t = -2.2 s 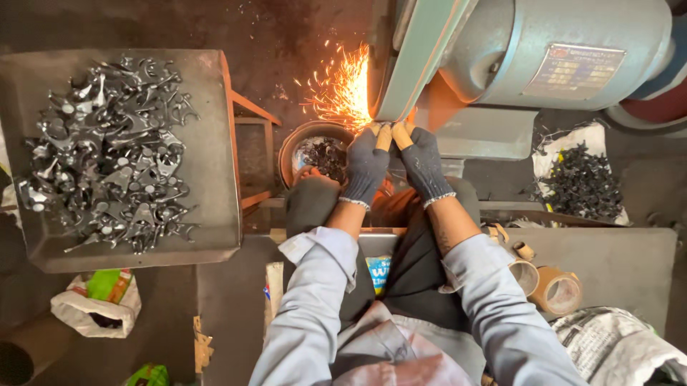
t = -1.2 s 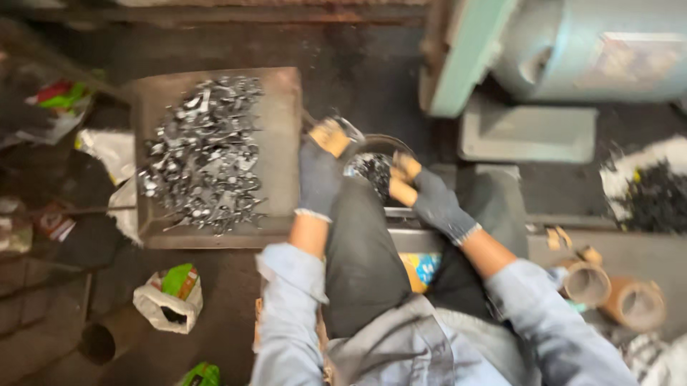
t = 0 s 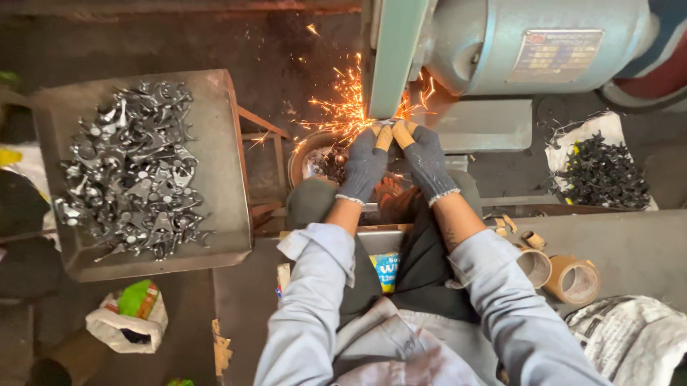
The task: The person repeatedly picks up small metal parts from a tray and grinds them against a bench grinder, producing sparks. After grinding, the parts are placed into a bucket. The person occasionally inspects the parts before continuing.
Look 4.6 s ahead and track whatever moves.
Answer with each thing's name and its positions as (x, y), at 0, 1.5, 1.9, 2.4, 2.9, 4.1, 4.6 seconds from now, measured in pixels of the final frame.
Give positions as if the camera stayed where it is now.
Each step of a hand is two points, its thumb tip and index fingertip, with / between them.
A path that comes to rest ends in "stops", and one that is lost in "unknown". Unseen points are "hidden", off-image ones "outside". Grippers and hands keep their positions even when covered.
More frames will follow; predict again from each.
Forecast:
small forked metal part: hidden hidden hidden (344, 171) (378, 122) hidden hidden
small forked metal part: hidden hidden (212, 148) (212, 148) (212, 148) (239, 131) (382, 141)
left hand: (388, 131)/(386, 128) (209, 129)/(208, 129) (225, 164)/(224, 157) (347, 181)/(348, 170) (377, 130)/(381, 130) (258, 147)/(244, 138) (379, 148)/(386, 149)
right hand: (396, 123)/(389, 133) (346, 224)/(346, 196) (340, 227)/(340, 201) (362, 179)/(356, 162) (384, 124)/(373, 131) (335, 214)/(334, 190) (392, 147)/(382, 154)

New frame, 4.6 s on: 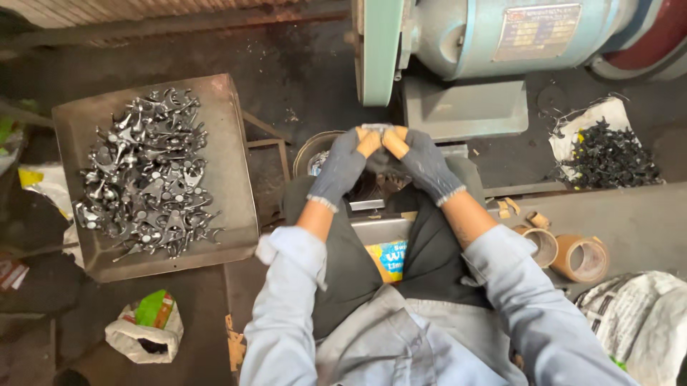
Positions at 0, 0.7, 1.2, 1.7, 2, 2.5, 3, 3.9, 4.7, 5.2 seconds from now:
small forked metal part: (377, 129) (378, 114) hidden hidden hidden hidden hidden hidden hidden hidden
small forked metal part: hidden hidden hidden (368, 166) (373, 146) (377, 121) (374, 131) hidden hidden hidden
small forked metal part: hidden hidden hidden hidden hidden hidden hidden (382, 170) (377, 120) (375, 130)
left hand: (376, 137)/(383, 138) (382, 121)/(381, 125) (193, 135)/(192, 136) (366, 173)/(364, 160) (370, 152)/(374, 157) (372, 128)/(371, 128) (348, 143)/(337, 133) (379, 179)/(364, 158) (371, 128)/(369, 127) (353, 138)/(342, 127)
right hand: (388, 136)/(379, 144) (391, 116)/(386, 130) (356, 188)/(363, 164) (377, 158)/(367, 151) (387, 156)/(378, 155) (384, 120)/(375, 131) (382, 141)/(389, 131) (398, 162)/(386, 155) (382, 120)/(377, 133) (384, 137)/(396, 118)

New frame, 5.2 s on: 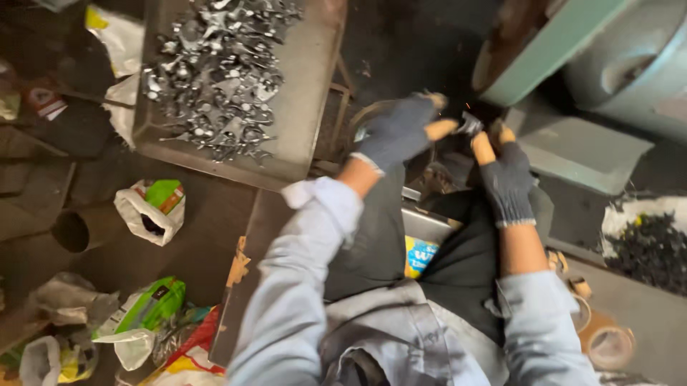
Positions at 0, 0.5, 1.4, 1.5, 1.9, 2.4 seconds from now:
small forked metal part: hidden hidden (460, 164) (471, 145) (469, 113) (487, 110)
left hand: (446, 123)/(437, 105) (295, 86)/(291, 89) (457, 171)/(454, 161) (461, 154)/(457, 154) (461, 119)/(457, 116) (480, 122)/(472, 117)
right hand: (478, 136)/(498, 121) (403, 199)/(414, 179) (476, 174)/(451, 169) (480, 161)/(460, 158) (476, 116)/(461, 127) (494, 121)/(488, 118)

